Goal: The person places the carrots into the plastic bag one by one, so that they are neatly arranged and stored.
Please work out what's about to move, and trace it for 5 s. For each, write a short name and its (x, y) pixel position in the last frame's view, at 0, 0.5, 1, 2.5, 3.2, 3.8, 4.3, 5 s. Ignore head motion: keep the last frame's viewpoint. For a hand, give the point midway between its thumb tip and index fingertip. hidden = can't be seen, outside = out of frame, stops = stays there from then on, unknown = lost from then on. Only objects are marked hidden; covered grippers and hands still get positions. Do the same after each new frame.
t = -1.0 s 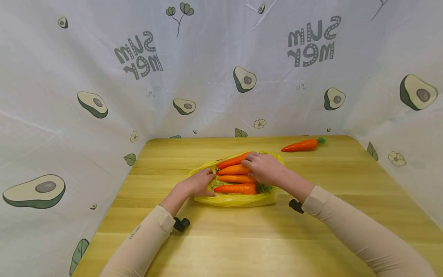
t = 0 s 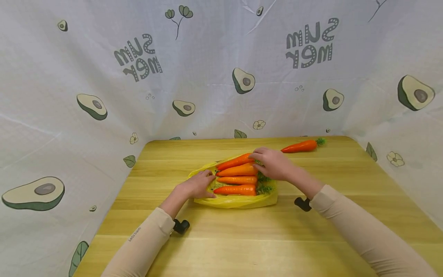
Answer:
right hand: (259, 164) (279, 150) (295, 144) (315, 150) (317, 152) (319, 152) (317, 152) (312, 152)

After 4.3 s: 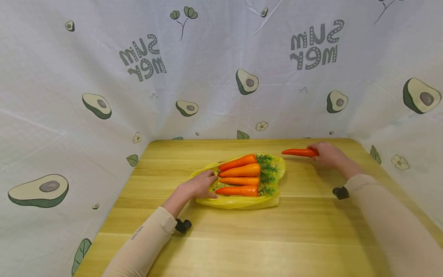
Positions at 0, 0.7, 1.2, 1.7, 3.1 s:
orange carrot with green leaves: (302, 152) (299, 152) (295, 150) (277, 157) (238, 181)
right hand: (320, 154) (315, 154) (312, 154) (294, 161) (258, 186)

